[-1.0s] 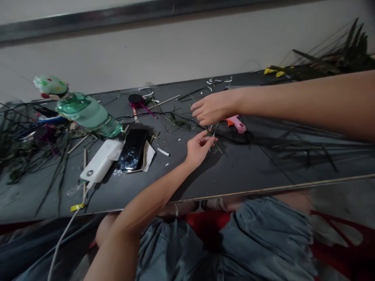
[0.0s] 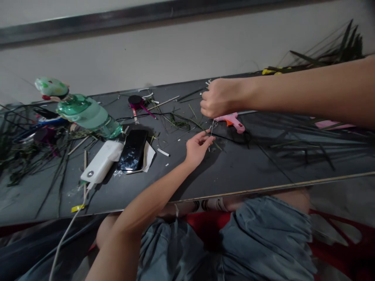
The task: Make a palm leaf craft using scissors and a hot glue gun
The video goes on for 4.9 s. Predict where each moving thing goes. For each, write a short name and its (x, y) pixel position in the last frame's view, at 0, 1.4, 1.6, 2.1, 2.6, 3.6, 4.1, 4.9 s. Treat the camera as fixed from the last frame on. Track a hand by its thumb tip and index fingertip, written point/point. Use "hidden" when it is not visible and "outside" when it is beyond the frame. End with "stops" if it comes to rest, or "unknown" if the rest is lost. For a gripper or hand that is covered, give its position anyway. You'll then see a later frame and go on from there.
thin leaf-wrapped wire stem: (212, 126) (207, 113) (206, 111) (211, 114) (212, 112) (224, 113) (229, 107) (218, 113)
left hand: (213, 136)/(211, 130) (208, 139)/(195, 124) (207, 138)/(195, 123) (209, 138)/(193, 123) (208, 135)/(201, 126) (214, 139)/(215, 136) (217, 138)/(213, 131) (216, 136)/(211, 136)
right hand: (212, 96)/(217, 102) (202, 130)/(201, 132) (200, 132)/(200, 133) (203, 130)/(200, 129) (214, 130)/(211, 128) (225, 104)/(223, 107) (229, 91)/(228, 96) (220, 114)/(218, 118)

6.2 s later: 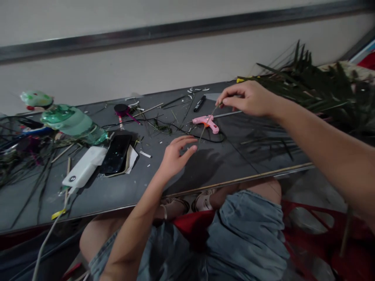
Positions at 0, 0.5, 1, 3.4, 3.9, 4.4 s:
thin leaf-wrapped wire stem: (208, 123) (209, 123) hidden (183, 128) (171, 142) (181, 129)
left hand: (196, 146)/(197, 142) (200, 141)/(203, 132) (215, 150)/(209, 129) (171, 154)/(172, 154) (173, 172)/(174, 172) (176, 134)/(177, 135)
right hand: (222, 103)/(218, 108) (212, 88)/(213, 96) unknown

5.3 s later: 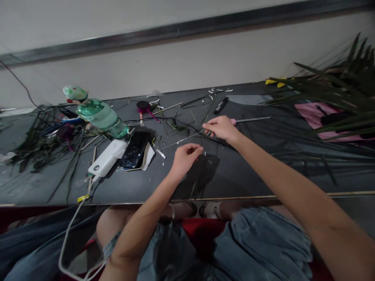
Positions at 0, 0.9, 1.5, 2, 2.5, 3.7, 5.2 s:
left hand: (205, 148)/(202, 151) (210, 177)/(208, 188) (195, 167)/(195, 171) (184, 141)/(182, 142) (177, 125)/(176, 126) (145, 164)/(144, 163) (112, 216)/(114, 211)
right hand: (203, 124)/(204, 130) (200, 116)/(199, 109) (216, 155)/(211, 154) (282, 167)/(279, 164) unknown

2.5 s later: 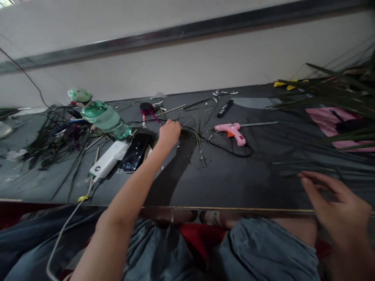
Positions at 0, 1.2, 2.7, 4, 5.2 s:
large fan palm frond: (354, 101) (354, 101) hidden (294, 167) (288, 170)
left hand: (178, 128)/(177, 128) (144, 167)/(144, 166) (109, 218)/(112, 213) (206, 230)/(210, 223) (263, 174)/(251, 163)

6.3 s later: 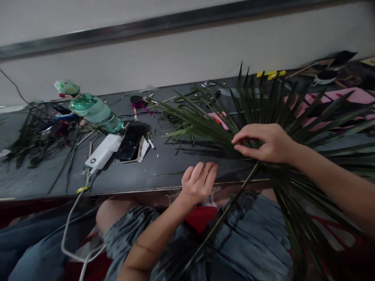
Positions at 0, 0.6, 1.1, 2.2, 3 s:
large fan palm frond: (262, 144) (264, 144) (264, 147) (269, 148) (265, 150)
single green palm leaflet: hidden hidden (235, 140) hidden (162, 152)
left hand: (210, 170)/(218, 166) (219, 168)/(218, 168) (233, 155)/(242, 144) (245, 163)/(240, 145) (159, 141)/(162, 140)
right hand: (233, 149)/(230, 147) (234, 157)/(236, 158) (263, 127)/(266, 143) unknown

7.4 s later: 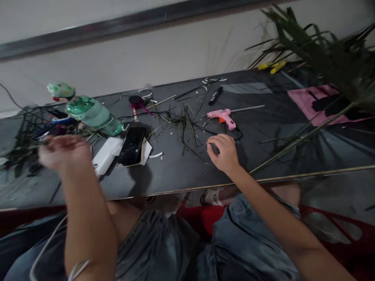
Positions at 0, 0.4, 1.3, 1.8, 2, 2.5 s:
single green palm leaflet: (191, 148) (191, 148) (186, 143) (191, 141) (196, 143) (198, 153)
thin bare white wire: hidden (183, 138) (166, 155) (164, 144) stops
right hand: (210, 145)/(208, 146) (195, 159)/(194, 158) (194, 154)/(196, 153) (198, 164)/(200, 169) (204, 167)/(203, 169) (200, 155)/(201, 158)

